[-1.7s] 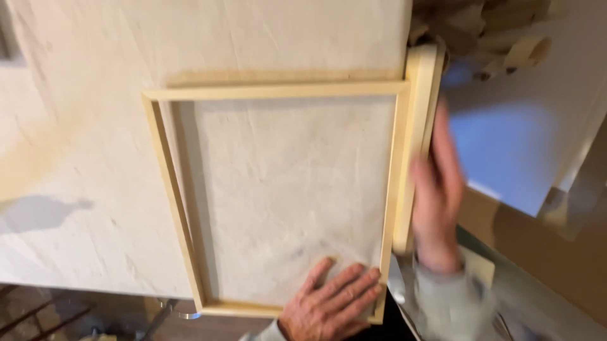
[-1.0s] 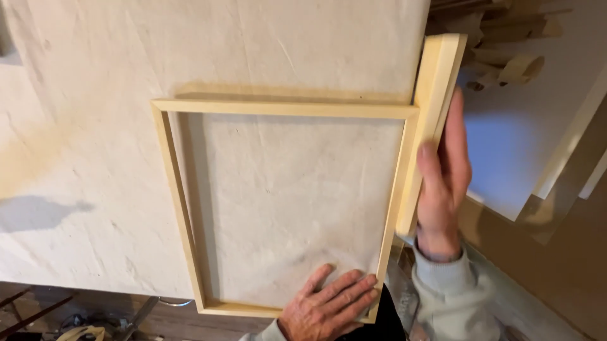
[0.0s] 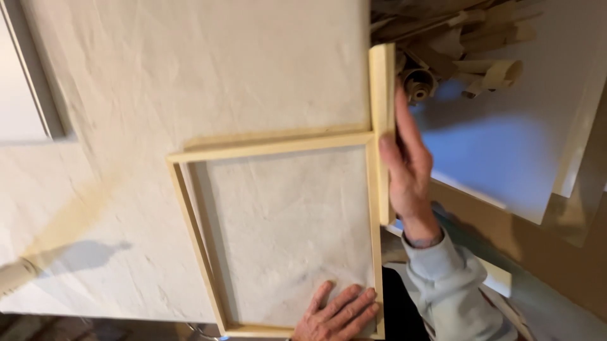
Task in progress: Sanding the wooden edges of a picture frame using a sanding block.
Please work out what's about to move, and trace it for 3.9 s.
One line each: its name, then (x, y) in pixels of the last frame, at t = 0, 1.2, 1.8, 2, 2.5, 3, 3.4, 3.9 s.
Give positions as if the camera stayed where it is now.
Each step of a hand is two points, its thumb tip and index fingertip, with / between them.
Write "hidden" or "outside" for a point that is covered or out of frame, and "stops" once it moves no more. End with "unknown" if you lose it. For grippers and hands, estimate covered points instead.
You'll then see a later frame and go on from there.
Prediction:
long wooden sanding block: (384, 134) (396, 211) (374, 127) (393, 210) (383, 145) (377, 132) (378, 134) (382, 169)
left hand: (357, 328)/(374, 305) (354, 332)/(359, 305) (357, 332)/(354, 297) (350, 320)/(359, 293) (367, 322)/(371, 286) (363, 317)/(368, 280) (365, 321)/(370, 281) (362, 322)/(368, 282)
right hand: (388, 152)/(401, 110) (387, 214)/(400, 174) (369, 151)/(386, 101) (384, 188)/(397, 142) (383, 162)/(393, 116) (382, 153)/(393, 112) (382, 138)/(395, 100) (385, 187)/(398, 154)

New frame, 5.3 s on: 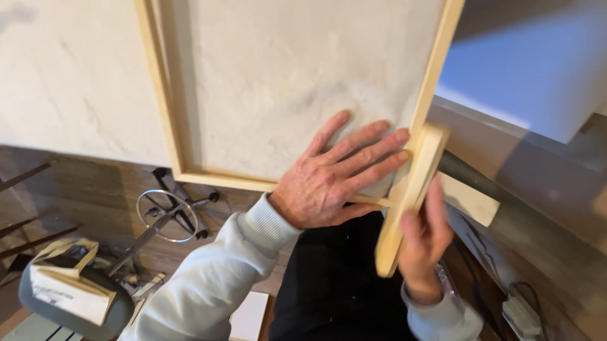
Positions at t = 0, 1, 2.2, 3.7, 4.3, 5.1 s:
long wooden sanding block: (411, 199) (438, 84) (418, 177) (410, 207) (438, 150) (424, 189)
left hand: (378, 217)/(404, 149) (385, 207)/(412, 148) (396, 200)/(410, 143) (385, 208)/(412, 141) (387, 202)/(418, 135) (396, 199)/(420, 134)
right hand: (413, 194)/(440, 154) (426, 113)/(466, 71) (410, 200)/(430, 164) (414, 204)/(440, 164) (437, 169)/(466, 128) (431, 183)/(446, 140)

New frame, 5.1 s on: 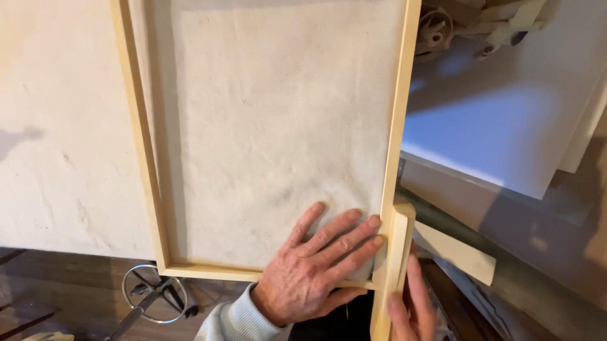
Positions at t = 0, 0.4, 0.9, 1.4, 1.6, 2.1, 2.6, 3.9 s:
long wooden sanding block: (392, 279) (423, 79) outside (424, 223) (433, 242) (448, 270) (445, 274) (400, 172)
left hand: (363, 296)/(378, 236) (361, 298)/(378, 242) (361, 286)/(377, 242) (365, 288)/(393, 251) (382, 274)/(381, 218) (408, 89)/outside (367, 313)/(380, 237) (351, 272)/(369, 229)
right hand: (397, 274)/(408, 229) (421, 122)/(446, 70) outside (438, 218)/(449, 190) (444, 236)/(451, 208) (458, 272)/(470, 244) (451, 277)/(464, 248) (397, 183)/(426, 140)

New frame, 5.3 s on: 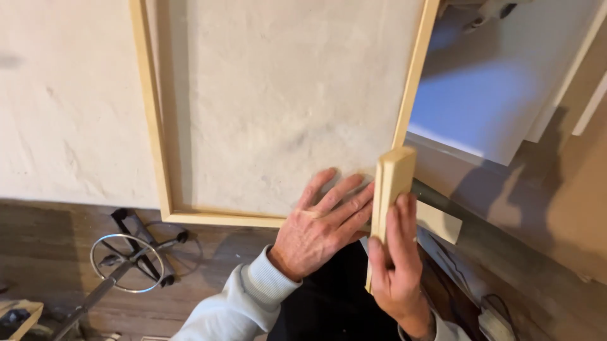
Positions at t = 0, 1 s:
long wooden sanding block: (387, 218) (416, 167)
right hand: (383, 216)/(400, 182) (419, 160)/(447, 112)

